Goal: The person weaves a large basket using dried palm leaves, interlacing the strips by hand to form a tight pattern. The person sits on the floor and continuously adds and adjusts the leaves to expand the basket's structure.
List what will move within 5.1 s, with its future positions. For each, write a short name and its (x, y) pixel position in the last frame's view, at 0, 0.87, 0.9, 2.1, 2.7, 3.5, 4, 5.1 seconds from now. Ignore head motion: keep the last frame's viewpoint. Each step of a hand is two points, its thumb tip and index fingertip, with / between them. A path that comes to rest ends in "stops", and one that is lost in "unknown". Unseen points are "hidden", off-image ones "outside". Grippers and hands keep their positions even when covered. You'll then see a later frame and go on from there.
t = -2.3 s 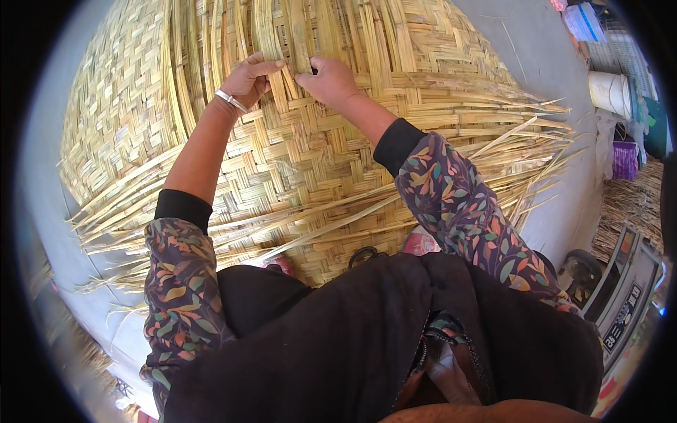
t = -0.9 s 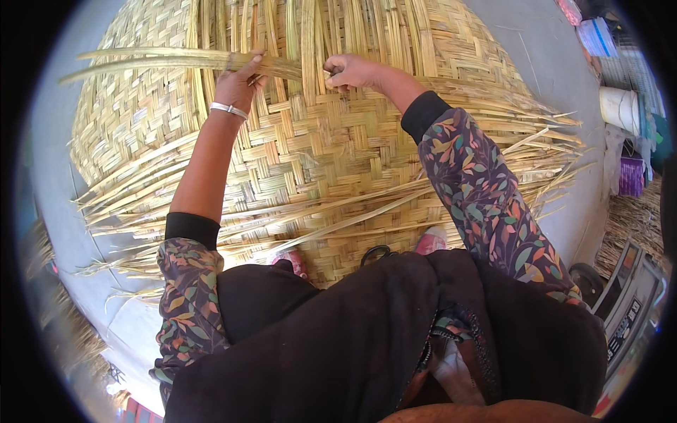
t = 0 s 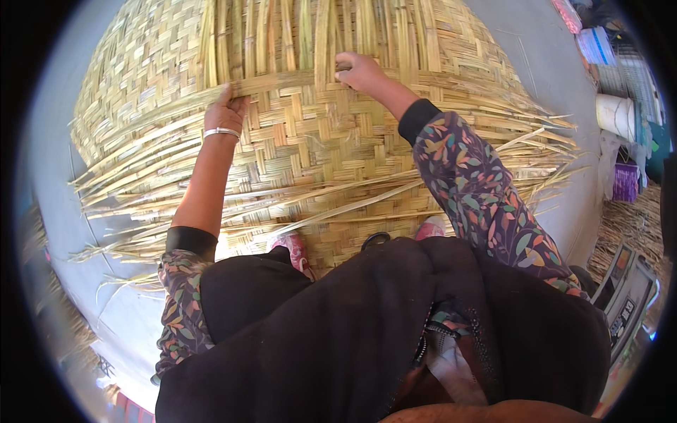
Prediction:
wide flat yellow-green palm strip: (296, 79) (288, 57) (288, 57) (304, 48) (306, 51) (295, 64) (296, 76) (247, 75)
left hand: (230, 85)/(233, 85) (267, 67)/(257, 56) (266, 67)/(257, 56) (291, 49)/(283, 49) (282, 47)/(272, 45) (224, 28)/(234, 28) (217, 84)/(219, 81) (199, 59)/(212, 59)
right hand: (339, 74)/(337, 63) (291, 71)/(303, 72) (292, 70)/(304, 72) (300, 65)/(312, 67) (300, 65)/(312, 68) (290, 76)/(291, 62) (297, 79)/(300, 69) (247, 81)/(261, 80)

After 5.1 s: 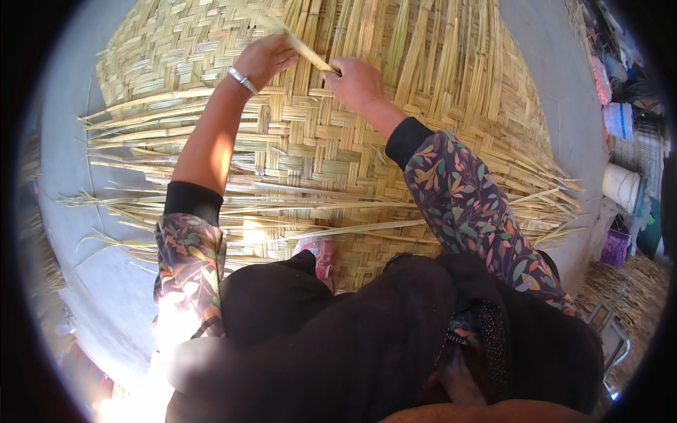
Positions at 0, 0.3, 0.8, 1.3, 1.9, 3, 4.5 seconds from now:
wide flat yellow-green palm strip: (326, 67) (336, 59) (340, 58) (332, 66) (330, 75) (288, 77) (293, 63)
left hand: (282, 31)/(294, 36) (310, 46)/(309, 37) (320, 47)/(319, 45) (302, 34)/(307, 29) (266, 41)/(268, 42) (224, 68)/(228, 70) (275, 45)/(276, 38)
right hand: (325, 73)/(337, 76) (330, 70)/(341, 72) (334, 70)/(345, 68) (326, 77)/(330, 69) (324, 72)/(328, 73) (317, 76)/(316, 58) (285, 63)/(296, 64)

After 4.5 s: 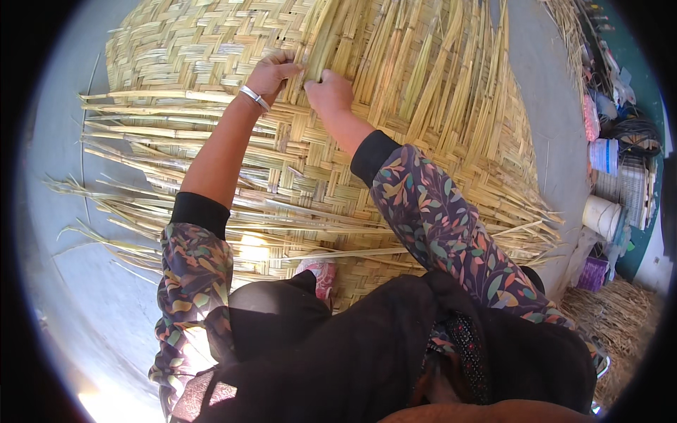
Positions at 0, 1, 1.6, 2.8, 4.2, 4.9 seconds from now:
wide flat yellow-green palm strip: (315, 85) (365, 110) stops
long thin pale palm strip: (360, 253) (360, 253) (360, 253) (424, 229) (553, 239) (432, 251)
left hand: (301, 64)/(302, 57) (281, 87)/(268, 85) (322, 180)/(322, 166) (351, 203)/(357, 182) (626, 173)/(620, 181) outside
right hand: (307, 83)/(316, 85) (328, 121)/(316, 98) (375, 210)/(361, 197) (460, 234)/(450, 243) (603, 198)/(575, 203) unknown

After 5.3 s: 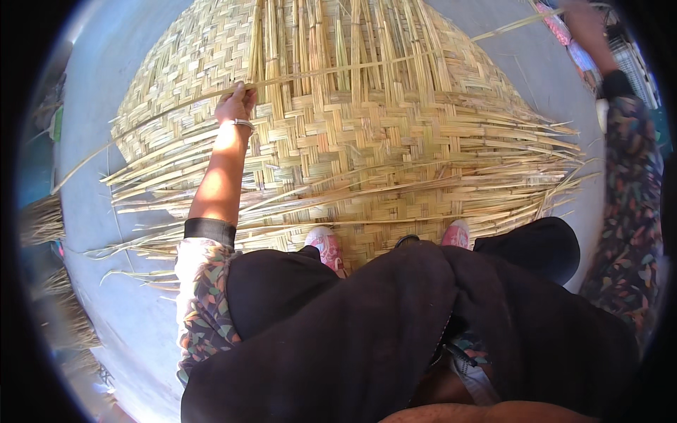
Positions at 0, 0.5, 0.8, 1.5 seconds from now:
long thin pale palm strip: (354, 67) (301, 61) (354, 37) (360, 76)
left hand: (243, 82)/(243, 81) (258, 62)/(264, 60) (289, 70)/(287, 69) (303, 50)/(290, 55)

